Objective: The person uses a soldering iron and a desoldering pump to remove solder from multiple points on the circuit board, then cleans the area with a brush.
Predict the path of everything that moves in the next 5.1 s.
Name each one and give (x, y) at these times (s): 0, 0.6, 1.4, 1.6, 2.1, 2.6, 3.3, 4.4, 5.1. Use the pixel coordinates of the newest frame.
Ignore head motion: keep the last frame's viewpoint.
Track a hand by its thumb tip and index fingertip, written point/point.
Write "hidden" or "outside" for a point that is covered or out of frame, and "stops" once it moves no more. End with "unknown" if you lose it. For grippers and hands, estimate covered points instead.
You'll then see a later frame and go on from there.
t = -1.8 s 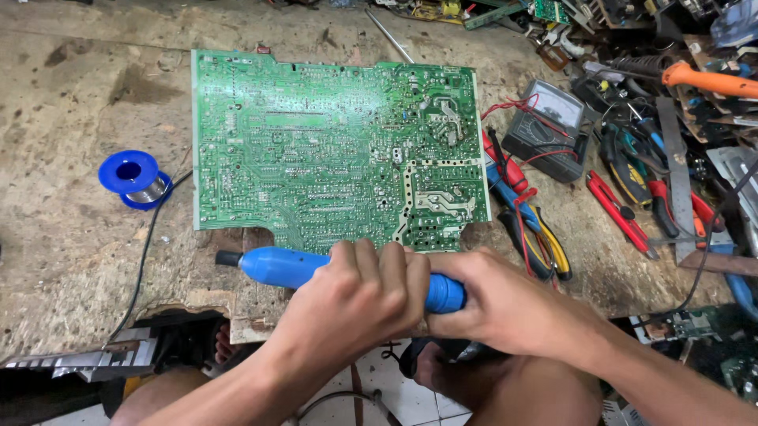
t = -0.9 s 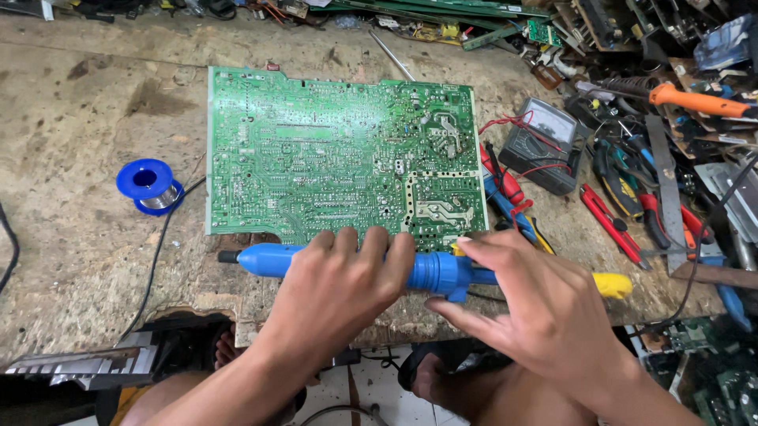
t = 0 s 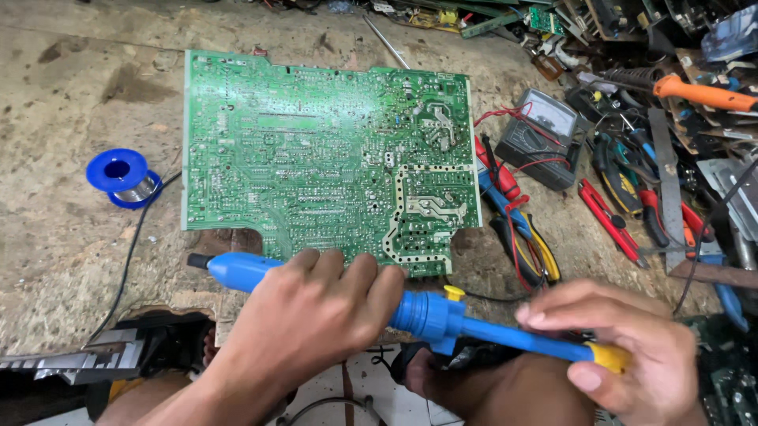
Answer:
blue desoldering pump: (391, 308) (390, 397) (297, 397) (322, 384) (369, 379) (344, 408) (375, 418) (398, 299) (388, 392)
left hand: (367, 269)/(363, 299) (413, 352)/(392, 383) (402, 357)/(385, 390) (408, 360)/(390, 391) (423, 349)/(404, 377) (438, 367)/(422, 401) (399, 359)/(402, 404) (386, 295)/(377, 289) (437, 364)/(417, 400)
right hand: (577, 369)/(533, 322) (477, 411)/(452, 400) (451, 382)/(450, 373) (457, 373)/(456, 378) (464, 407)/(450, 385) (493, 388)/(492, 404) (481, 424)/(467, 400) (629, 384)/(587, 370) outside/(470, 405)

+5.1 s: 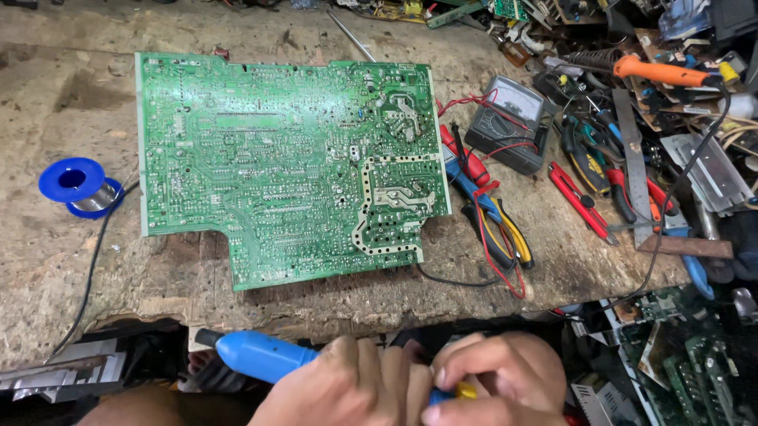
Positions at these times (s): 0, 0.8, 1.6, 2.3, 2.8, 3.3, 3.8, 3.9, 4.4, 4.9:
blue desoldering pump: (361, 379) (319, 33) (357, 75) (366, 85) (295, 66) (255, 59) (279, 80) (295, 69) (296, 74) (295, 92)
orange-handled soldering iron: (624, 66) (624, 66) (696, 51) (567, 216) (492, 157) (588, 101) (557, 211) (556, 218) (536, 218) (522, 228)
left hand: (408, 348)/(391, 384) (373, 15)/(329, 11) (327, 44)/(328, 3) (377, 64)/(339, 52) (196, 26)/(280, 24) (204, 44)/(251, 35) (324, 50)/(270, 24) (321, 32)/(294, 10) (284, 6)/(290, 46) (308, 42)/(328, 85)
right hand: (442, 416)/(441, 385) (637, 94)/(637, 97) (712, 72)/(727, 60) (593, 243)/(602, 234) (505, 204)/(502, 181) (610, 128)/(610, 118) (594, 233)/(595, 232) (590, 242)/(594, 237) (566, 234)/(567, 229) (550, 235)/(551, 234)

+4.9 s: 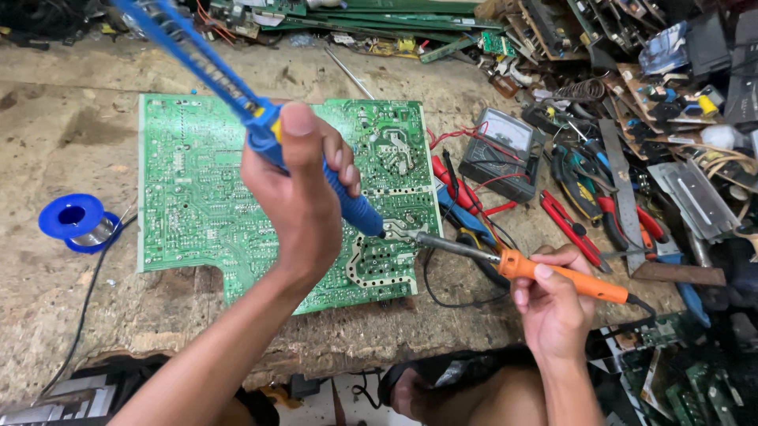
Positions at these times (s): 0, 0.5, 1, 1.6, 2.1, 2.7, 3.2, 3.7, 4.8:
blue desoldering pump: (288, 148) (288, 152) (291, 159) (286, 157) (288, 150) (296, 156) stops
orange-handled soldering iron: (512, 264) (501, 268) (492, 289) (476, 313) (469, 335) (453, 332) (436, 342) (448, 334) (455, 328)
left hand: (300, 107)/(320, 138) (301, 130)/(318, 149) (294, 135)/(321, 160) (289, 130)/(308, 146) (299, 130)/(303, 128) (317, 138)/(312, 130) (321, 139)/(316, 137) stops
right hand: (541, 270)/(542, 268) (530, 275)/(532, 272) (517, 311)/(524, 302) (495, 339)/(501, 330) (490, 355)/(477, 354) (463, 367)/(472, 349) (433, 371)/(447, 366) (453, 365)/(463, 355) (468, 359)/(476, 345)

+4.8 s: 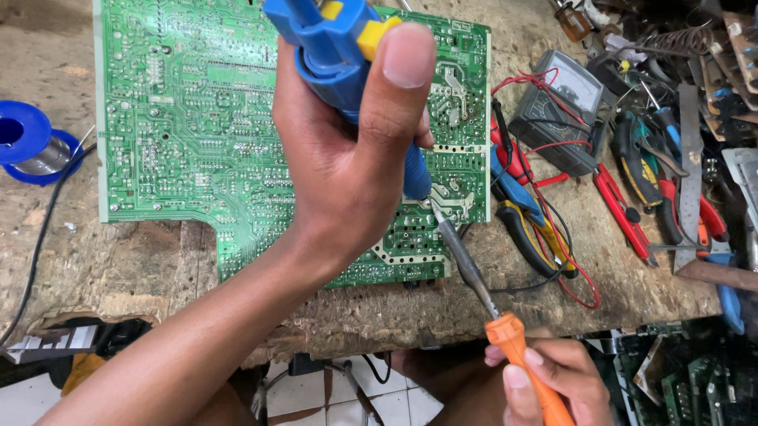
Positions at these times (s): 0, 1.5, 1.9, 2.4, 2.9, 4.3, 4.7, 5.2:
blue desoldering pump: (353, 92) (348, 93) (342, 91) (342, 91) (342, 98) (340, 93) (343, 87) (379, 61)
orange-handled soldering iron: (505, 330) (505, 331) (502, 332) (494, 337) (486, 340) (519, 321) (513, 326) (506, 330)
left hand: (411, 55)/(383, 47) (407, 59)/(377, 44) (403, 56)/(369, 46) (403, 59)/(370, 50) (406, 65)/(373, 52) (404, 62)/(377, 59) (398, 47)/(367, 21) (443, 24)/(406, 52)
right hand: (519, 370)/(531, 356) (524, 368)/(536, 358) (515, 373)/(528, 358) (497, 374)/(515, 366) (482, 375)/(500, 379) (528, 356)/(545, 354) (512, 360)/(529, 362) (504, 362)/(520, 361)

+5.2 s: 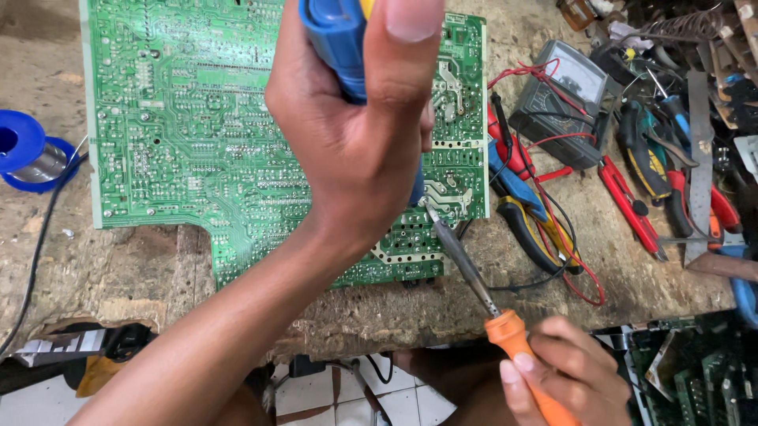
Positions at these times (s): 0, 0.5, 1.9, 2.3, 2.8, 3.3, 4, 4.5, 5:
blue desoldering pump: (349, 57) (378, 53) (408, 62) (376, 22) (362, 213) (341, 372) (361, 402) (328, 407) (344, 389)
orange-handled soldering iron: (506, 329) (522, 316) (519, 319) (571, 309) (656, 277) (647, 278) (543, 316) (564, 322) (546, 332)
left hand: (407, 15)/(381, 47) (437, 20)/(417, 31) (440, 9)/(424, 52) outside/(448, 13) (359, 218)/(364, 186) (357, 339)/(348, 370) (414, 353)/(401, 405) (395, 358)/(392, 404) (437, 351)/(435, 398)
right hand: (504, 362)/(520, 360) (529, 352)/(547, 353) (526, 359)/(544, 354) (588, 351)/(606, 343) (737, 347)/(672, 317) (726, 390)/(657, 354) (572, 407)/(558, 398) (546, 379)/(550, 394) (552, 395)/(533, 392)

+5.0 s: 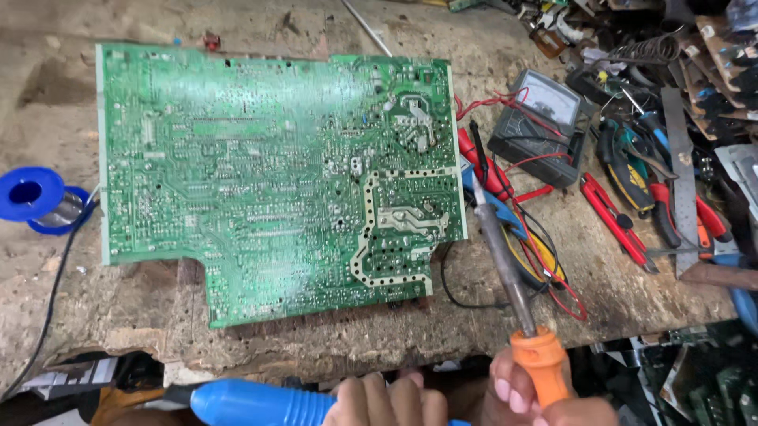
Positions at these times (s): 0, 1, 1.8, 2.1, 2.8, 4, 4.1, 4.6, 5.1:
blue desoldering pump: (332, 414) (318, 376) (291, 132) (247, 128) (242, 126) (228, 146) (227, 145) (214, 144) (179, 144)
orange-handled soldering iron: (537, 350) (672, 322) (548, 292) (534, 289) (500, 336) (493, 338) (467, 354) (441, 362) (507, 337)
left hand: (413, 372)/(413, 420) (344, 332)/(339, 368) (336, 101)/(346, 100) (281, 90)/(299, 95) (276, 103)/(285, 110) (266, 115)/(272, 117) (265, 116)/(272, 119) (251, 115)/(263, 118) (205, 114)/(234, 110)
right hand: (545, 416)/(527, 413) (701, 412)/(673, 385) (585, 309)/(594, 309) (570, 305)/(576, 302) (522, 376)/(529, 362) (508, 380)/(517, 370) (468, 395)/(475, 383) (437, 401)/(450, 401) (530, 375)/(538, 361)

